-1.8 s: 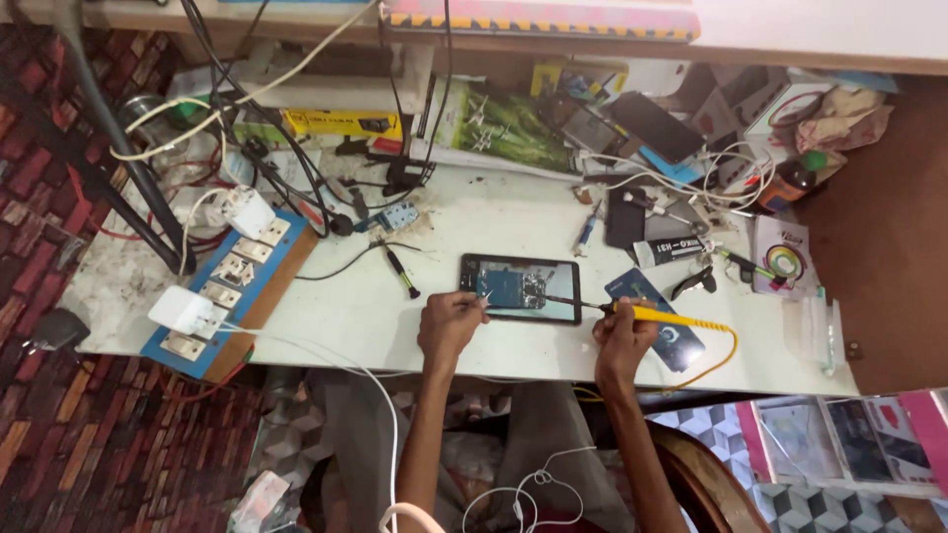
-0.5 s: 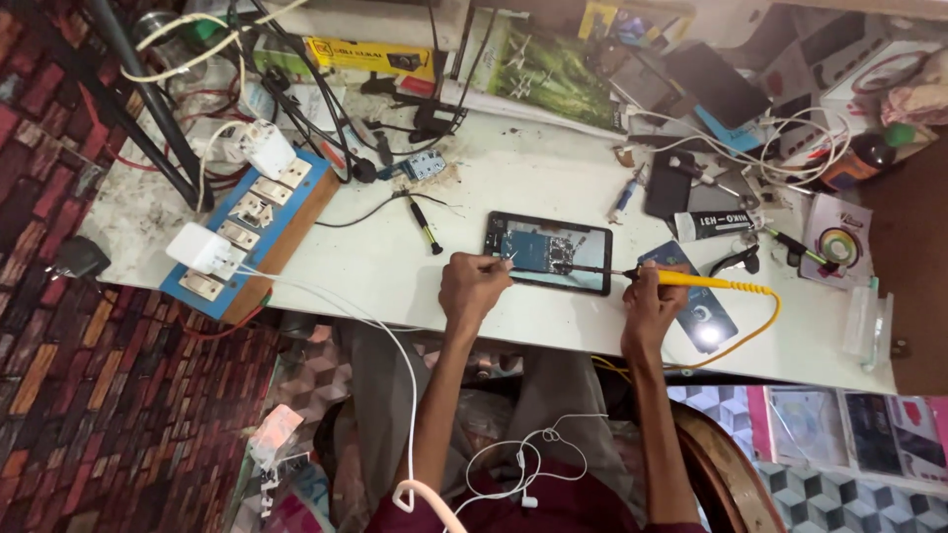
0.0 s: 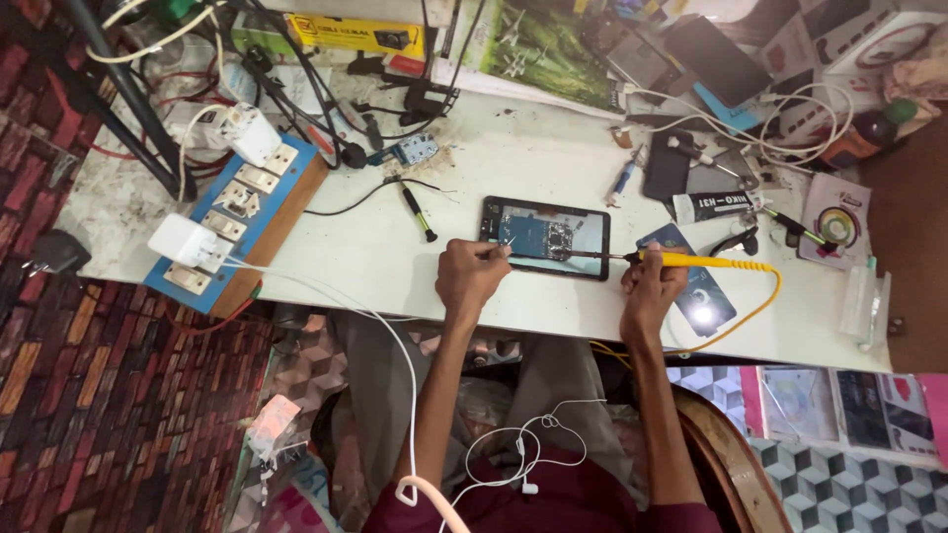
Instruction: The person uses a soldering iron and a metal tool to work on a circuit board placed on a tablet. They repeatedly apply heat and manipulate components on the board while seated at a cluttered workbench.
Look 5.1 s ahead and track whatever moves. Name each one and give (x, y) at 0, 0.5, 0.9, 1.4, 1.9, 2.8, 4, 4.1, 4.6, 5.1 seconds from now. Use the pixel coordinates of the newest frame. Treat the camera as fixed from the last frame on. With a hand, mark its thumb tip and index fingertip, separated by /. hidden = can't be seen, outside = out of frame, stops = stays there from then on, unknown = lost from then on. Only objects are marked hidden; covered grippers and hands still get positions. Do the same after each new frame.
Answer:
right hand: (656, 243)/(654, 258) (658, 246)/(655, 258) (647, 245)/(650, 258) (637, 243)/(636, 258) (637, 244)/(637, 256) (646, 247)/(644, 257) (639, 245)/(636, 253) (641, 244)/(637, 254) (634, 245)/(634, 255) (635, 243)/(628, 252)

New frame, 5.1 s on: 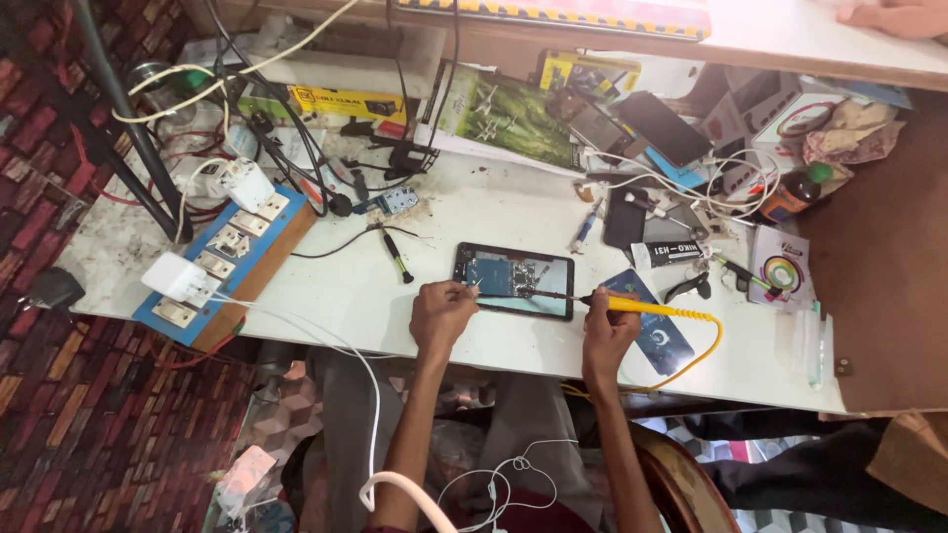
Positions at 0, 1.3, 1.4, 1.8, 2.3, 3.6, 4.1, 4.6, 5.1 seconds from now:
yellow soldering iron: (610, 303) (608, 303) (609, 303) (607, 299) (606, 292) (608, 298) (640, 310) (630, 308) (636, 316)
right hand: (602, 290)/(596, 298) (599, 290)/(597, 296) (600, 289)/(598, 295) (598, 280)/(597, 286) (595, 271)/(599, 277) (598, 285)/(595, 291) (634, 292)/(625, 303) (625, 292)/(615, 301) (632, 301)/(634, 308)

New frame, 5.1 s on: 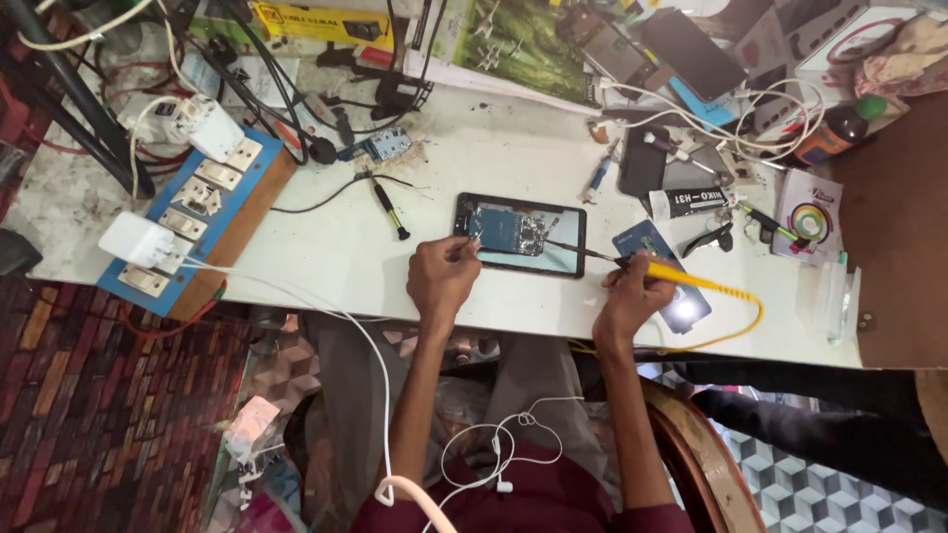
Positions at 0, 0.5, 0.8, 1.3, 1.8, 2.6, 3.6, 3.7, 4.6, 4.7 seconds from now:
yellow soldering iron: (646, 268) (642, 263) (644, 264) (643, 261) (644, 261) (641, 258) (628, 229) (620, 205) (606, 166) (613, 169)
metal tweezers: (470, 244) (471, 240) (472, 239) (471, 238) (470, 236) (472, 236) (474, 249) (527, 219) (578, 187) (583, 189)
left hand: (476, 245)/(470, 242) (477, 244)/(471, 241) (477, 242)/(471, 239) (475, 241)/(469, 237) (475, 239)/(470, 237) (479, 238)/(472, 235) (486, 255)/(467, 239) (557, 231)/(536, 201) (623, 175)/(607, 172) (626, 179)/(611, 177)
right hand: (643, 253)/(645, 260) (638, 247)/(638, 258) (641, 247)/(642, 257) (638, 245)/(640, 254) (640, 244)/(641, 253) (638, 239)/(638, 247) (620, 216)/(623, 225) (595, 205)/(606, 210) (799, 158)/(756, 76) outside

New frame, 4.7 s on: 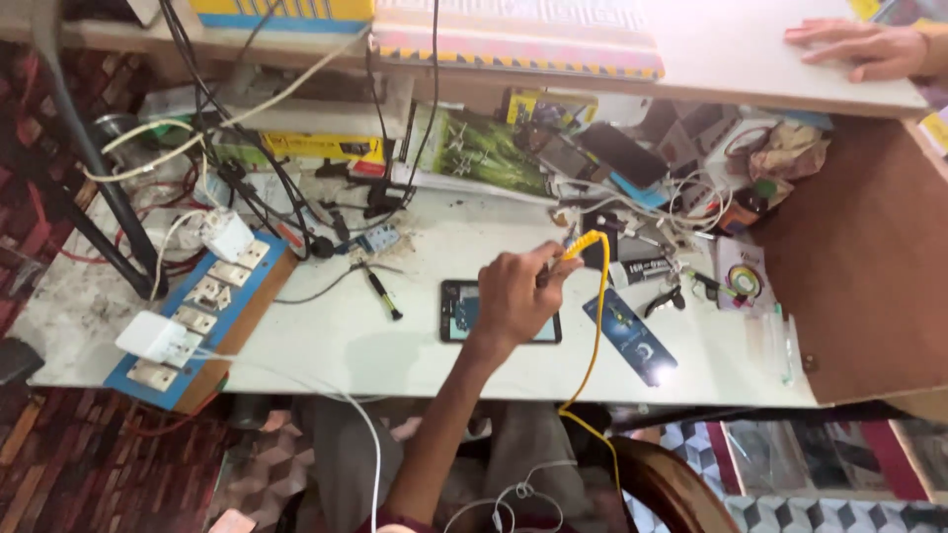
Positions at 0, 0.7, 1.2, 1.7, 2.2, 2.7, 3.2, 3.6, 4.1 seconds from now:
yellow soldering iron: (567, 253) (554, 254) (545, 245) (555, 263) (555, 282) (566, 284) (574, 290) (575, 291) (588, 314)
metal tweezers: (545, 271) (533, 270) (524, 267) (536, 284) (547, 300) (423, 314) (435, 329) (443, 329) (445, 317)
left hand: (578, 260)/(566, 259) (565, 260)/(558, 255) (555, 254)/(546, 251) (569, 265)/(560, 258) (560, 313)/(538, 262) (421, 343)/(419, 318) (427, 350)/(423, 333) (435, 342)/(435, 339) (442, 327)/(438, 332)
right hand: (783, 121)/(717, 78) (730, 90)/(676, 63) (693, 96)/(645, 73) (531, 411)/(524, 357) (532, 298)/(536, 296) (554, 274)/(555, 293) (560, 274)/(558, 291) (562, 275)/(561, 293) (583, 294)/(572, 308)

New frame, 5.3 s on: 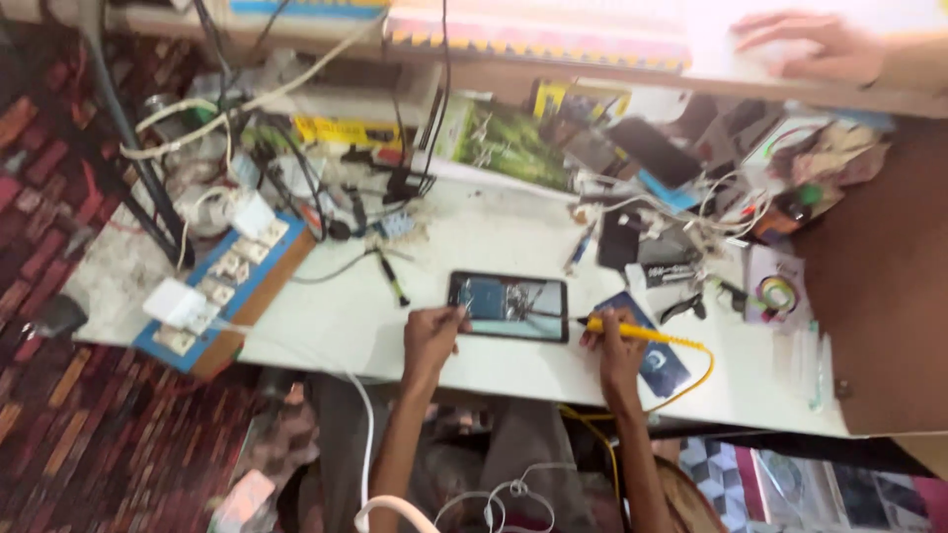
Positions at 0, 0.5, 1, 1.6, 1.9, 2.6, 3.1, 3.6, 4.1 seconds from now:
yellow soldering iron: (613, 327) (608, 321) (614, 320) (603, 316) (599, 315) (609, 330) (629, 335) (614, 342) (619, 346)
left hand: (464, 306)/(471, 315) (467, 295)/(473, 303) (468, 291)/(471, 300) (466, 301)/(467, 308) (467, 300)/(466, 311) (466, 309)/(467, 320) (470, 312)/(470, 319) (472, 318)/(472, 328) (473, 324)/(472, 334)
right hand: (608, 309)/(595, 324) (605, 303)/(589, 314) (608, 300)/(591, 312) (592, 299)/(588, 309) (587, 300)/(588, 309) (610, 319)/(598, 315) (624, 317)/(614, 334) (608, 328)/(605, 340) (615, 327)/(615, 343)

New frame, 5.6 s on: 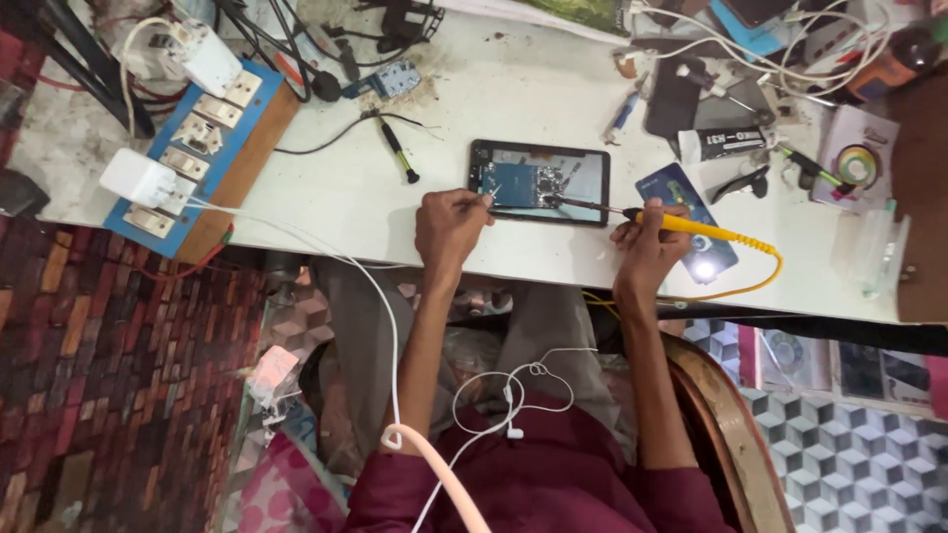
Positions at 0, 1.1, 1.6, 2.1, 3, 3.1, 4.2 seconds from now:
yellow soldering iron: (658, 221) (658, 216) (665, 209) (680, 231) (664, 214) (665, 214) (657, 216)
right hand: (656, 198)/(649, 217) (653, 203)/(645, 210) (669, 205)/(654, 196) (682, 211)/(670, 223) (667, 197)/(652, 214) stops

